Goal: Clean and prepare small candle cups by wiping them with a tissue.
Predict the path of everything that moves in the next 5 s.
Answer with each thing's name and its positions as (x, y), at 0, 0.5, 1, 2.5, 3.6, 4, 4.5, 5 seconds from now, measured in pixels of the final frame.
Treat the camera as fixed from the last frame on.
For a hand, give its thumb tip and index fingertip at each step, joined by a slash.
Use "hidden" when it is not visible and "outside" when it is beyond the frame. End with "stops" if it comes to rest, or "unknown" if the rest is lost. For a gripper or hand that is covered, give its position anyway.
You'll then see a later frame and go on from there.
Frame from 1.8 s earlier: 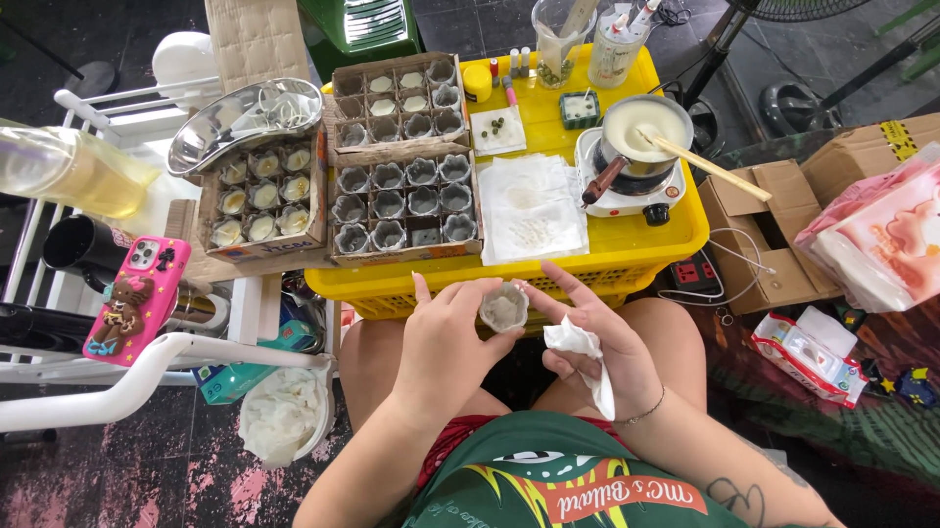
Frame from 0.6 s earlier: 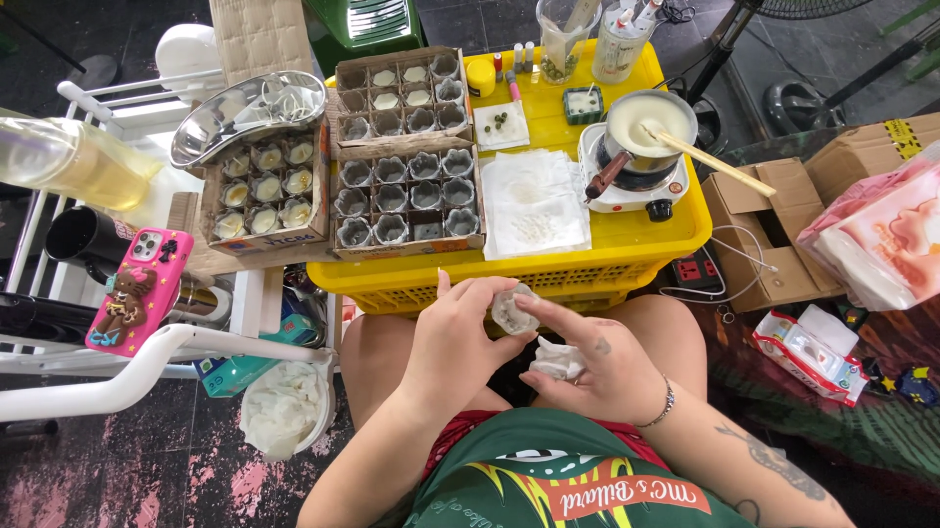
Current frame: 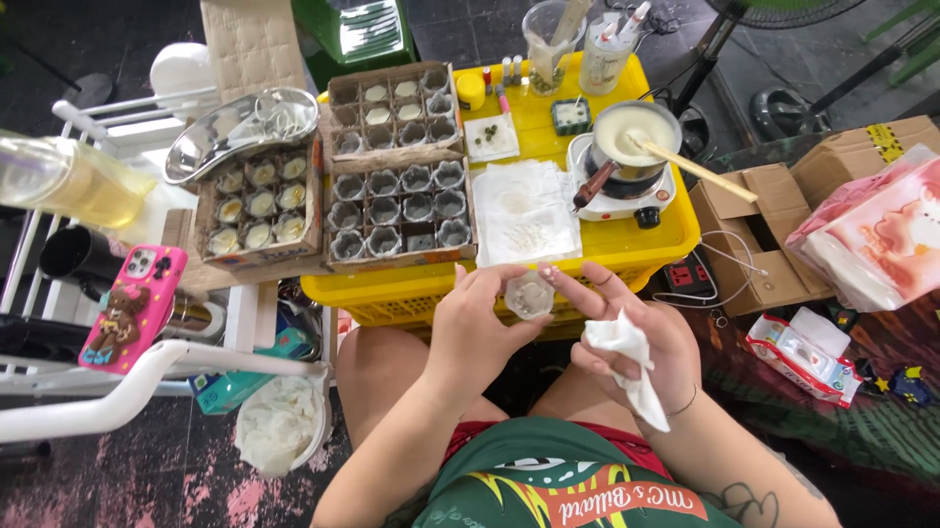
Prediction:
small scalloped glass candle cup: (529, 296) (539, 299) (536, 302) (521, 325) (526, 323) (523, 319) (523, 314) (514, 305)
crumpled white tissue: (624, 352) (624, 233) hidden (596, 365) (549, 295) (548, 302) (559, 352) (575, 394)
left hand: (544, 317)/(522, 273) (557, 322)/(532, 280) (551, 326)/(529, 287) (541, 348)/(507, 302) (545, 339)/(511, 299) (537, 330)/(506, 293) (537, 337)/(510, 291) (534, 311)/(494, 288)
right hand: (639, 303)/(585, 269) (642, 204)/(632, 213) (620, 223)/(629, 233) (585, 334)/(594, 317) (556, 344)/(553, 300) (553, 346)/(549, 310) (584, 358)/(572, 344) (570, 374)/(580, 355)

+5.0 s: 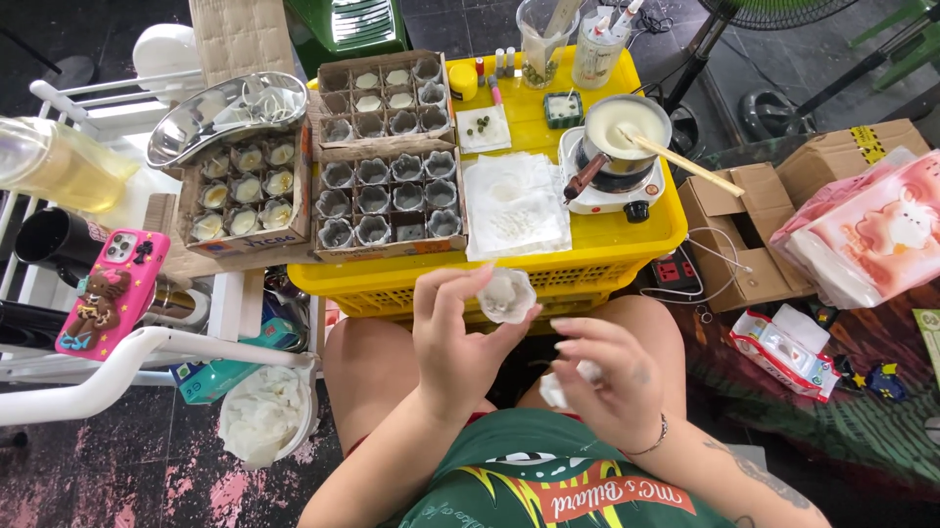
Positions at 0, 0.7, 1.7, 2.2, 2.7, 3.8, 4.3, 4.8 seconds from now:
small scalloped glass candle cup: (507, 295) (512, 286) (526, 296) (529, 301) (530, 308) (496, 302) (497, 300) (500, 292)
crumpled white tissue: (566, 384) (544, 408) (570, 423) (559, 411) (552, 390) hidden hidden (617, 290)
left hand: (526, 302)/(486, 277) (530, 313)/(493, 273) (529, 310)/(508, 280) (525, 310)/(515, 283) (532, 321)/(520, 286) (512, 322)/(477, 277) (515, 319)/(480, 272) (513, 318)/(472, 267)
right hand: (561, 364)/(571, 346) (532, 394)/(571, 301) (553, 394)/(600, 278) (551, 381)/(608, 292) (551, 365)/(590, 312) (625, 224)/(626, 213) (645, 227)/(643, 220) (619, 253)/(620, 236)

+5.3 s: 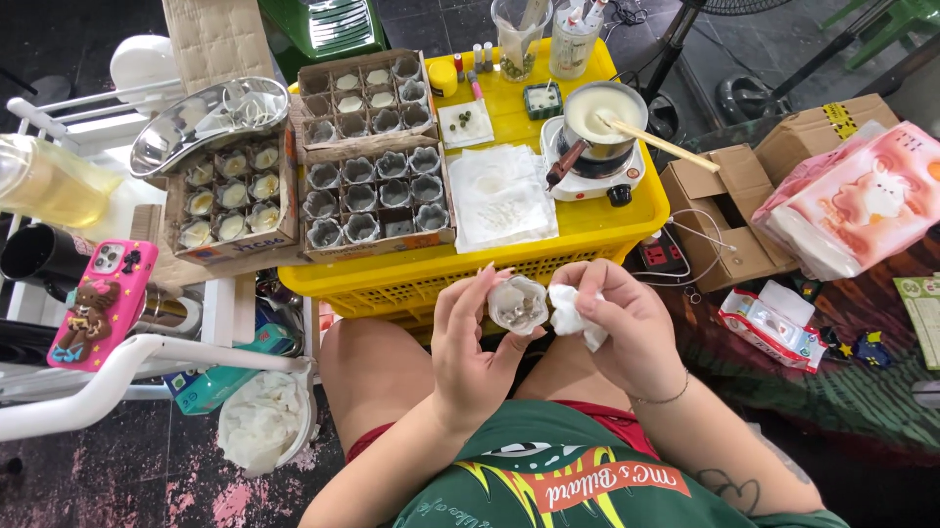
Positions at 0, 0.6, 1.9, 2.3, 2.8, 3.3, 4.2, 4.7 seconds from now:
small scalloped glass candle cup: (517, 305) (546, 335) (520, 300) (521, 308) (514, 302) (504, 302) (500, 298) (497, 301)
crumpled white tissue: (574, 314) (624, 350) (552, 399) (572, 399) (698, 298) (591, 220) (620, 218) (637, 217)
left hand: (533, 323)/(489, 270) (540, 371)/(512, 279) (539, 324)/(501, 266) (540, 330)/(499, 280) (533, 326)/(492, 281) (525, 325)/(486, 279) (521, 322)/(478, 275) (518, 322)/(476, 278)
right hand: (582, 297)/(585, 299) (643, 315)/(637, 330) (526, 402)/(538, 345) (533, 402)/(549, 347) (707, 240)/(663, 238) (588, 196)/(599, 207) (595, 216)/(614, 214) (645, 184)/(632, 204)

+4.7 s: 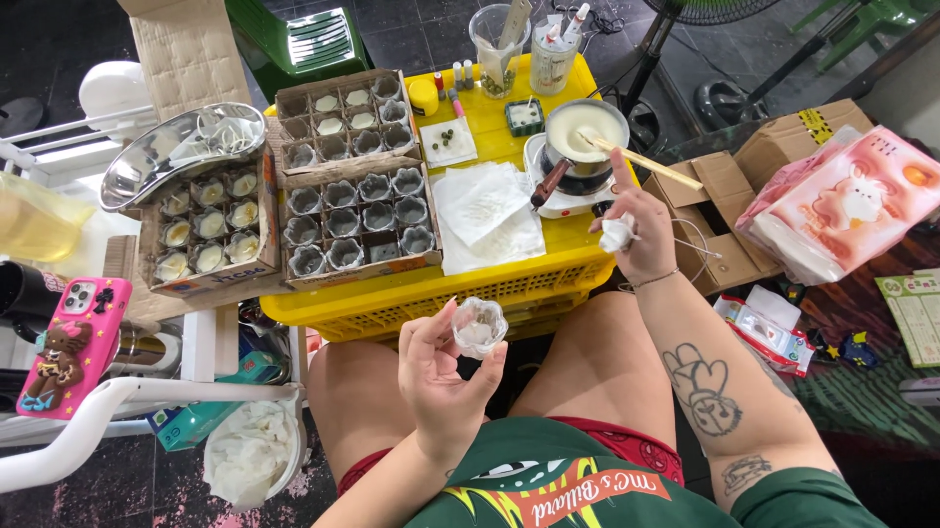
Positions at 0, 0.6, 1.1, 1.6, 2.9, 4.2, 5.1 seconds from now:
small scalloped glass candle cup: (477, 327) (483, 320) (531, 326) (514, 325) (514, 357) (505, 348) (504, 342)
crumpled white tissue: (617, 233) (631, 266) (539, 289) (530, 313) (533, 339) (534, 341) (540, 337)
left hand: (500, 348)/(455, 306) (500, 348)/(460, 300) (534, 347)/(503, 312) (517, 343)/(495, 307) (535, 372)/(506, 326) (456, 317)/(493, 327) (536, 366)/(496, 317)
right hand: (623, 200)/(611, 220) (646, 237)/(623, 246) (575, 289)/(549, 274) (535, 358)/(532, 302) (575, 315)/(491, 330) (533, 344)/(518, 332) (584, 300)/(558, 306)

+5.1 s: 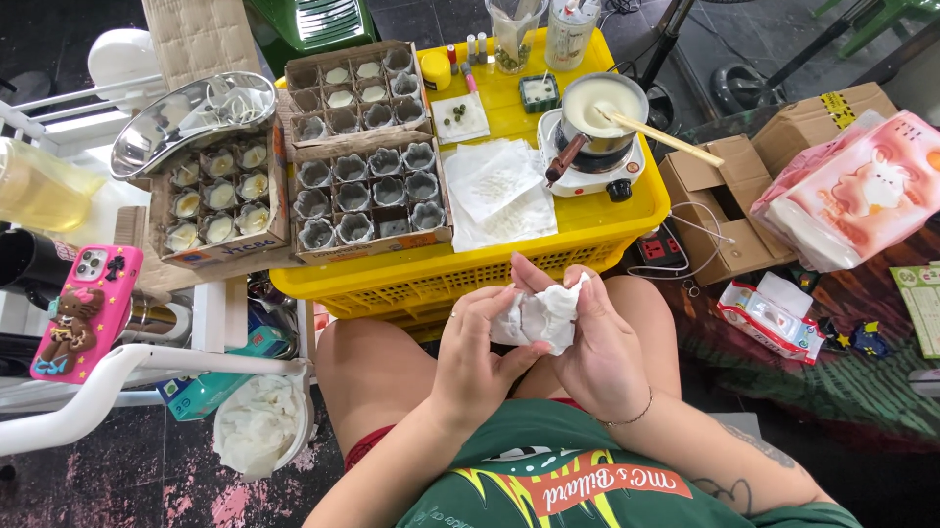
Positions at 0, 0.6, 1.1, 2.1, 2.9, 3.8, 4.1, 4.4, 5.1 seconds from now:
small scalloped glass candle cup: (513, 320) (527, 331) (530, 327) (523, 337) (531, 334) (524, 334) (528, 335) (524, 333) (549, 343)
crumpled white tissue: (549, 315) (610, 292) (569, 292) (556, 322) (551, 313) stops
left hand: (545, 344)/(506, 294) (551, 364)/(516, 292) (552, 359)/(515, 298) (551, 370)/(505, 315) (556, 357)/(514, 304) (552, 359)/(504, 312) (557, 359)/(515, 306) (556, 362)/(512, 311) (551, 378)/(470, 270)
right hand: (595, 279)/(568, 285) (663, 247)/(637, 250) (576, 283)/(575, 263) (554, 313)/(519, 299) (571, 294)/(521, 282) (562, 301)/(515, 288) (563, 300)/(517, 287) (562, 298)/(516, 286) (573, 277)/(515, 300)

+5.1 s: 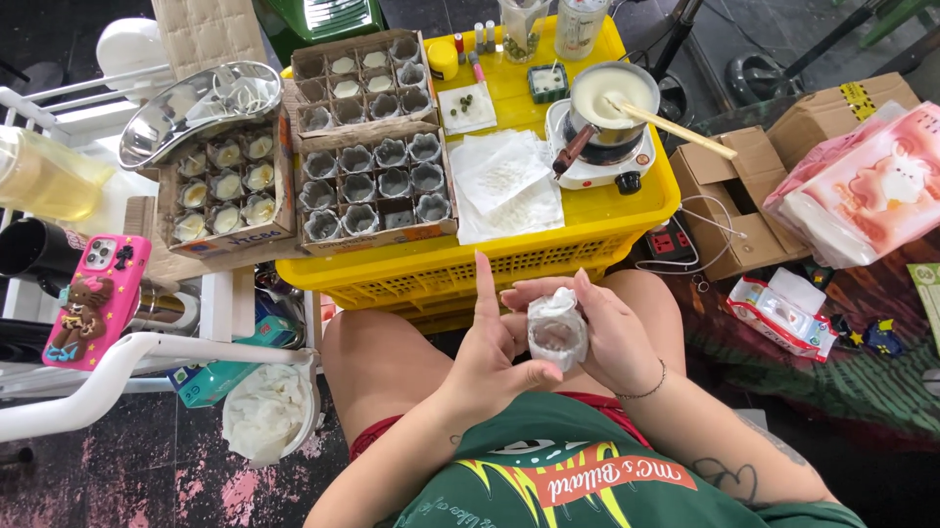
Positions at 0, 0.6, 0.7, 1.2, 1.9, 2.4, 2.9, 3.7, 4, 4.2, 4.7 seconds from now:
small scalloped glass candle cup: (557, 337) (544, 323) (548, 328) (536, 310) (536, 317) (543, 331) (541, 326) (508, 299) (509, 306) (502, 306) (424, 255)
crumpled white tissue: (554, 307) (621, 301) (622, 284) (556, 312) (570, 277) (530, 290) (531, 301) (532, 318) (530, 324) (535, 301) (522, 300)
left hand: (558, 373)/(477, 263) (557, 359)/(476, 257) (561, 363)/(492, 256) (529, 327)/(527, 285) (567, 347)/(540, 288) (547, 333)/(534, 302) (544, 333)/(534, 296) (528, 318)/(496, 271) (524, 322)/(496, 279) (510, 319)/(493, 281) (446, 265)/(410, 238)
right hand: (582, 271)/(522, 294) (651, 277)/(604, 276) (669, 247)/(621, 256) (578, 291)/(536, 266) (609, 248)/(570, 232) (551, 275)/(522, 293) (552, 274)/(534, 302) (546, 286)/(517, 293) (538, 290)/(515, 300) (544, 278)/(522, 287) (535, 274)/(504, 286)

